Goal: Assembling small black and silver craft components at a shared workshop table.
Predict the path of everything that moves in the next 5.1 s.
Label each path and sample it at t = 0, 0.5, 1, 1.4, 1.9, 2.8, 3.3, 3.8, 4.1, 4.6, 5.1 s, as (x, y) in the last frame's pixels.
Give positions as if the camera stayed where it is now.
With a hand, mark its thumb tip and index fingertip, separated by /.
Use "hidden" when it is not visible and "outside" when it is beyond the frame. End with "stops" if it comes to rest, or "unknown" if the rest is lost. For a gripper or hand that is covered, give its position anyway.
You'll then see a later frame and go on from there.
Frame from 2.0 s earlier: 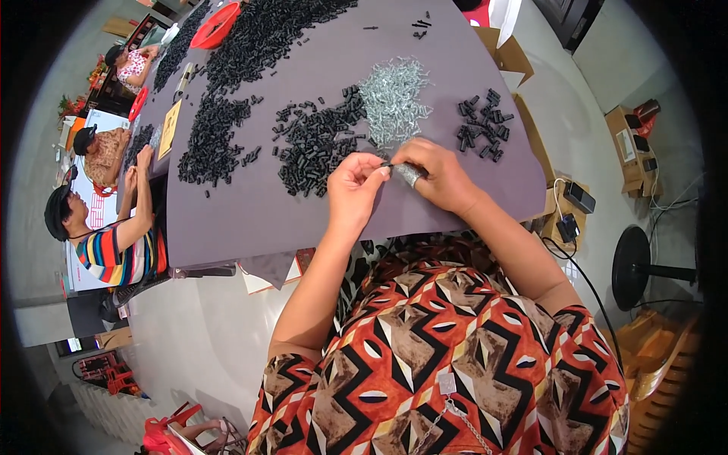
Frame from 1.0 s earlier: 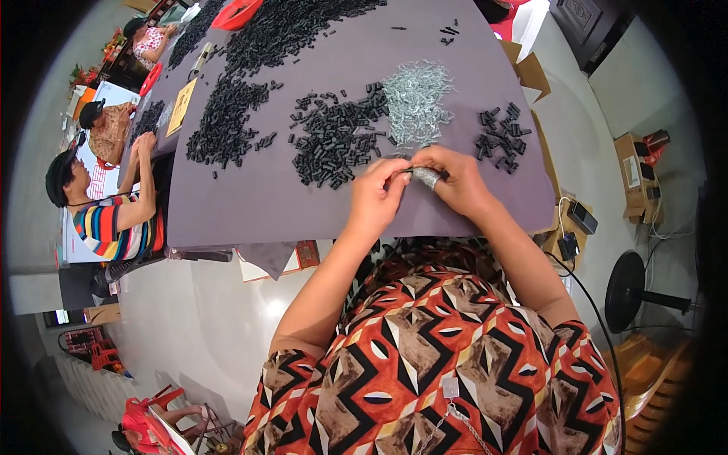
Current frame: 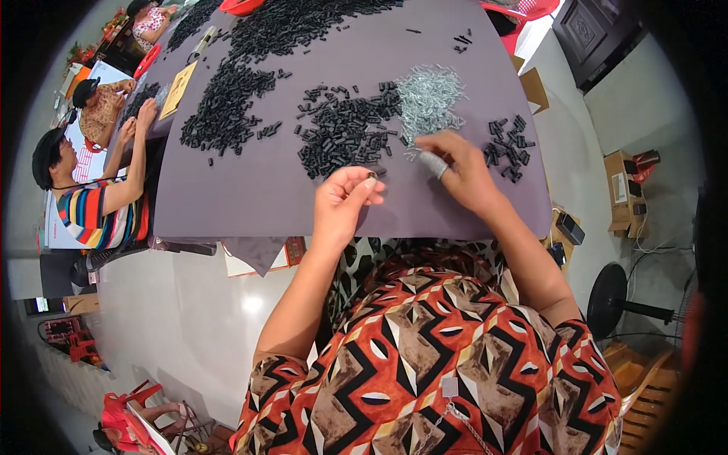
small black plastic tube assembly: (372, 175) (364, 178) (384, 180) (413, 169) (410, 172) (410, 162) (421, 173) (423, 175) (421, 173) stops
left hand: (373, 182)/(376, 177) (363, 184)/(365, 178) (381, 185)/(382, 178) (409, 174)/(412, 171) (409, 178)/(412, 174) (405, 166)/(408, 164) (412, 170)/(415, 168) stops
right hand: (426, 166)/(416, 150) (393, 177)/(385, 170) (406, 175)/(401, 165) (425, 165)/(420, 162) (421, 181)/(414, 171) (418, 180)/(409, 146) (418, 184)/(412, 152) (414, 185)/(410, 152) (414, 185)/(413, 154) stops

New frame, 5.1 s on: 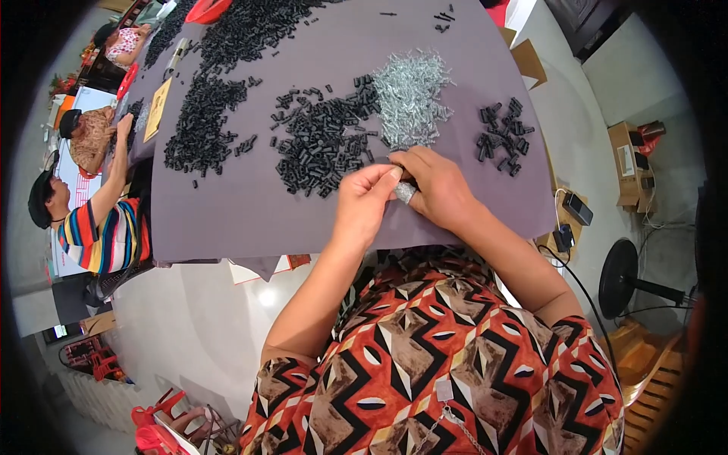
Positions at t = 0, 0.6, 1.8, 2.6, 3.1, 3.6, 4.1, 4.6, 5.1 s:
left hand: (395, 172)/(405, 171) (362, 146)/(361, 142) (378, 182)/(377, 170) (337, 156)/(340, 150) (365, 178)/(367, 172) (372, 183)/(371, 174) (378, 185)/(376, 175) (357, 178)/(354, 163) (300, 161)/(297, 154)
right hand: (400, 186)/(397, 161) (470, 154)/(468, 126) (438, 170)/(422, 152) (436, 165)/(434, 153) (443, 164)/(436, 151) (440, 164)/(435, 151) (416, 170)/(408, 156) (421, 169)/(417, 155) (427, 173)/(411, 153)

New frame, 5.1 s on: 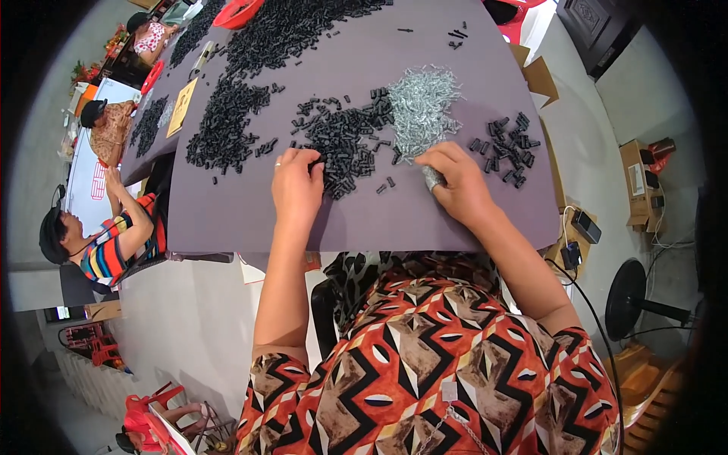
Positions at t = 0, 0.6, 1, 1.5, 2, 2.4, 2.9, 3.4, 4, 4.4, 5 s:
small black plastic tube assembly: hidden (398, 177) (406, 181) (403, 184) (404, 189) (405, 201) (383, 197) (383, 194) (379, 190) (400, 185) (410, 186)
left hand: (318, 165)/(315, 157) (400, 182)/(397, 174) (406, 190)/(403, 178) (405, 189)/(405, 179) (403, 195)/(402, 182) (400, 205)/(400, 194) (385, 206)/(383, 202) (383, 200)/(379, 195) (379, 196)/(376, 192) (399, 192)/(397, 187) (411, 193)/(408, 190)
right hand: (437, 181)/(423, 161) (435, 186)/(418, 168) (432, 192)/(420, 175) (434, 197)/(420, 180) (431, 195)/(418, 180) (428, 205)/(414, 192) (421, 177)/(414, 166) (405, 194)/(398, 184) (402, 196)/(401, 184) (429, 188)/(412, 169) (421, 178)/(418, 169)

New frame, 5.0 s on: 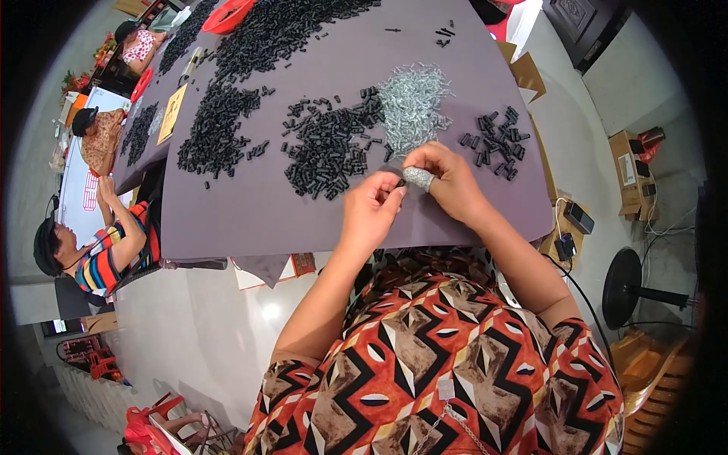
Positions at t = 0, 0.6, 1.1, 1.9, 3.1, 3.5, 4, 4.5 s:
small black plastic tube assembly: (400, 183) (400, 184) (402, 181) (391, 176) hidden hidden (399, 186) (405, 201)
left hand: (402, 190)/(399, 188) (402, 190)/(402, 188) (397, 186)/(400, 185) (386, 179)/(392, 180) (389, 187)/(391, 180) (386, 189)/(393, 188) (389, 191)/(395, 184) (394, 199)/(407, 197)
right hand: (412, 175)/(408, 166) (412, 184)/(401, 174) (414, 179)/(408, 172) (410, 179)/(398, 172) (402, 183)/(406, 178) (407, 195)/(403, 185) (398, 213)/(395, 172) (412, 216)/(393, 187)

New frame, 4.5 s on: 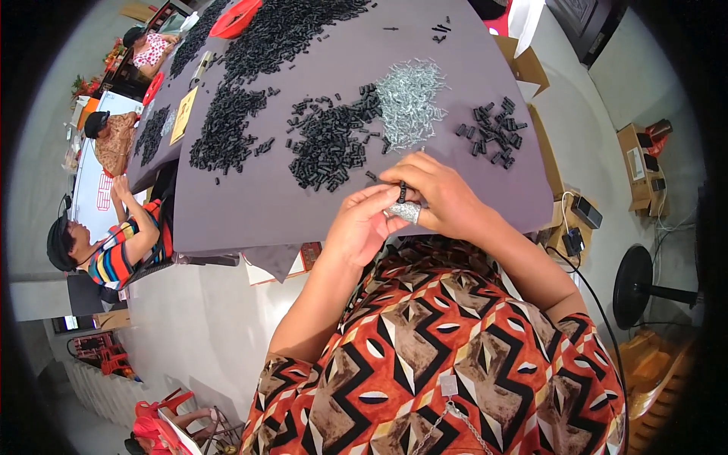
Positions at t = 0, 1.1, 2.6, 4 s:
left hand: (390, 188)/(403, 187) (323, 176)/(322, 168) (376, 183)/(377, 173) (382, 177)/(383, 168)
right hand: (409, 206)/(388, 176) (478, 149)/(475, 122) (414, 176)/(404, 162) (421, 156)/(418, 137)

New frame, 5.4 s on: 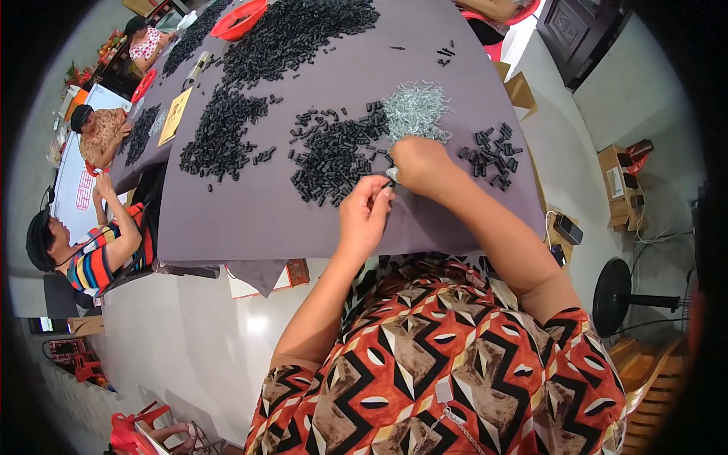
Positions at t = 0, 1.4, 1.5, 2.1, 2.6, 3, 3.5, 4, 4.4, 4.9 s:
small black plastic tube assembly: (388, 185) (393, 189) (392, 191) (377, 187) (375, 189) (376, 189) (392, 195) (397, 201) (396, 196) (401, 203)
left hand: (385, 191)/(386, 183) (388, 195)/(392, 189) (388, 196)/(392, 190) (374, 193)/(380, 187) (373, 194)/(376, 189) (375, 194)/(378, 189) (387, 200)/(391, 195) (394, 206)/(396, 198) (393, 202)/(396, 196) (398, 208)/(403, 202)
right hand: (401, 171)/(403, 166) (414, 197)/(400, 186) (412, 199)/(399, 189) (403, 185)/(398, 174) (371, 148)/(368, 147) (392, 171)/(386, 164) (413, 199)/(400, 191) (420, 206)/(410, 195) (422, 184)/(415, 180) (413, 207)/(415, 198)

